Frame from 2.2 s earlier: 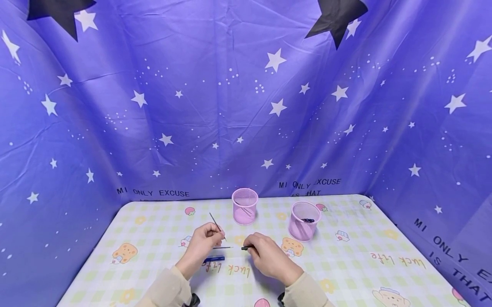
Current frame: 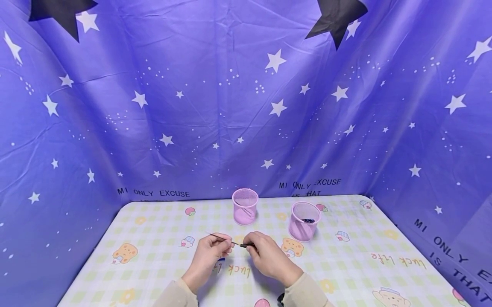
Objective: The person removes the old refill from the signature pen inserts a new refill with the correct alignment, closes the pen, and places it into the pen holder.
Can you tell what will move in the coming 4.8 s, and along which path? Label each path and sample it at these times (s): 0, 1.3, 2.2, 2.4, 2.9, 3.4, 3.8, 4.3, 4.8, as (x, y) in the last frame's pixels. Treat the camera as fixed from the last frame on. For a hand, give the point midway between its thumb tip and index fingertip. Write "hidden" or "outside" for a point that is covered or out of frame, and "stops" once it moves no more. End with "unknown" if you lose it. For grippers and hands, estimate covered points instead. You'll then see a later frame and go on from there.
thin pen refill: (225, 240) (229, 241) (231, 242) (231, 242) (233, 243) stops

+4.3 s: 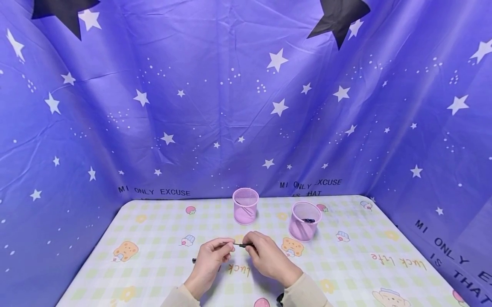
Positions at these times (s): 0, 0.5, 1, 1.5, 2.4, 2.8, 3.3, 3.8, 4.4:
left hand: (240, 244) (236, 243) (232, 244) (235, 246) (235, 247) (235, 248) (232, 246) (223, 245) (216, 250)

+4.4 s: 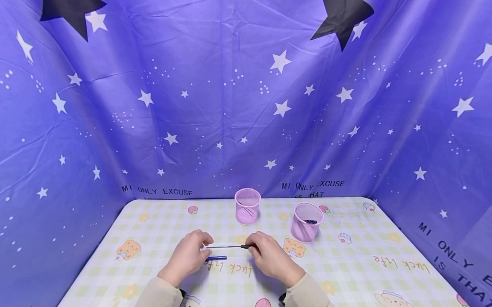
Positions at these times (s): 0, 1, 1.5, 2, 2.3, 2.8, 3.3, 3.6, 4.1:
left hand: (218, 249) (222, 260) (219, 267) (218, 267) (218, 267) (215, 257) (215, 254) stops

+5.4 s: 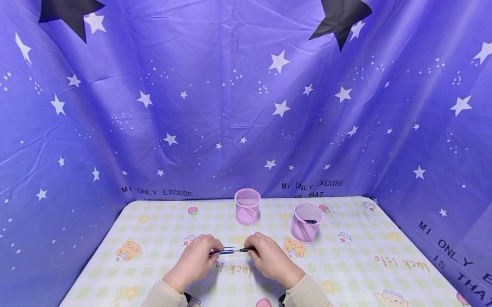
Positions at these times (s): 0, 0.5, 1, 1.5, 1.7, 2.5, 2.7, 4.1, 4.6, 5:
blue pen barrel: (220, 252) (221, 252) (224, 252) (226, 253) stops

